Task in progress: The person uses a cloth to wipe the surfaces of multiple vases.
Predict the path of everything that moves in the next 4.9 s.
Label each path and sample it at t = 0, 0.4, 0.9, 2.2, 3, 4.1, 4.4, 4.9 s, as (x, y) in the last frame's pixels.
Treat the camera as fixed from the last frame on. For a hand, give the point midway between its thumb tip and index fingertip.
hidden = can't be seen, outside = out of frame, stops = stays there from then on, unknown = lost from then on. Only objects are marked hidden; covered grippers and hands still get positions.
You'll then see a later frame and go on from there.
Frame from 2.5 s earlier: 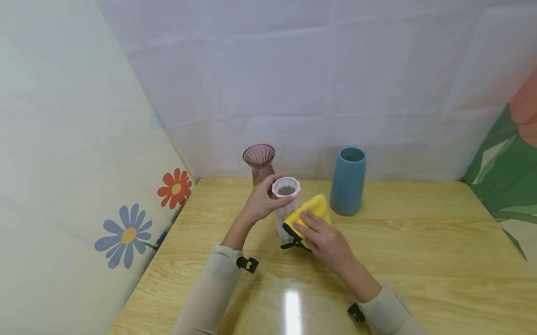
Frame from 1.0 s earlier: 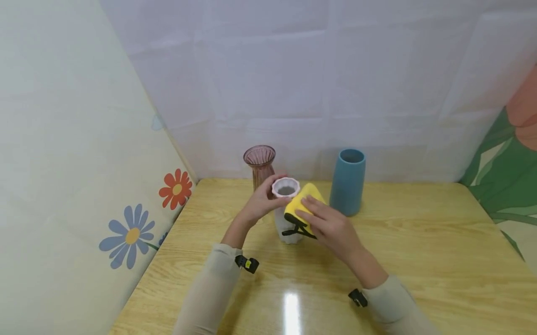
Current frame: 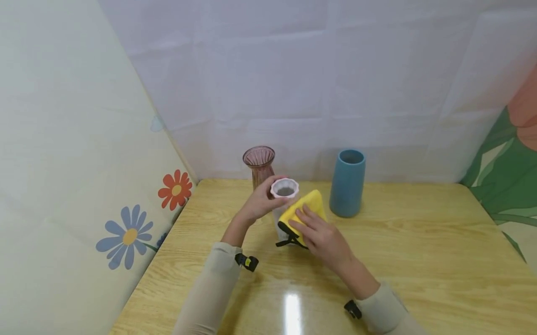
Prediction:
yellow cloth with black trim: (301, 215) (303, 221) (304, 226) (306, 206) (301, 213) (305, 231) (304, 234) (303, 207)
right hand: (288, 227) (287, 233) (287, 239) (295, 216) (288, 224) (288, 242) (293, 236) (294, 217)

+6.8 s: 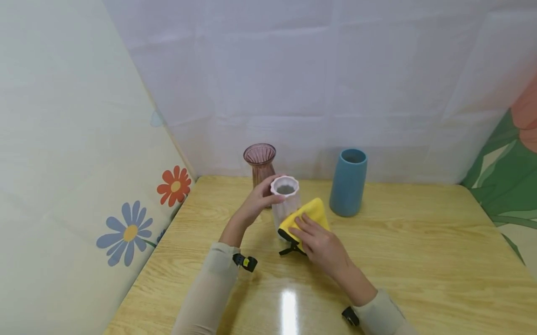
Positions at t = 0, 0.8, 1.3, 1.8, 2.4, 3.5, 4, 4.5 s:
yellow cloth with black trim: (304, 222) (305, 228) (310, 217) (304, 204) (303, 208) (305, 215) (305, 219) (307, 222)
right hand: (287, 235) (288, 241) (301, 223) (293, 214) (289, 219) (291, 228) (292, 232) (293, 235)

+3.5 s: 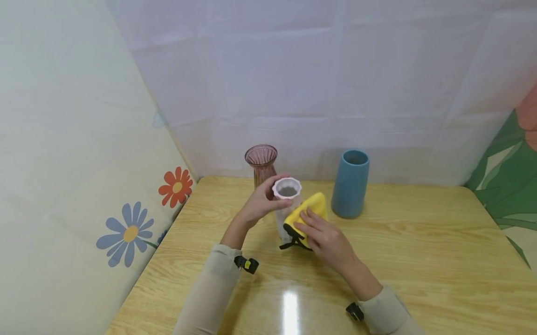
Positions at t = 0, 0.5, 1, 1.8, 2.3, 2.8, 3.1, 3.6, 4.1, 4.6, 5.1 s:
white ribbed vase: (285, 210) (287, 211) (288, 211) (288, 211) (288, 212) (291, 210) (293, 208) (295, 205) (298, 201) (301, 198) hidden
yellow cloth with black trim: (306, 217) (306, 221) (309, 224) (311, 228) (313, 231) (315, 231) (319, 230) (326, 228) (335, 224) (346, 220) hidden
left hand: (281, 189) (280, 190) (281, 190) (280, 191) (281, 191) (283, 189) (285, 187) (288, 182) (291, 178) (293, 175) unknown
right hand: (292, 229) (293, 233) (294, 237) (295, 241) (302, 241) (308, 238) (312, 237) (318, 233) (329, 229) (340, 225) unknown

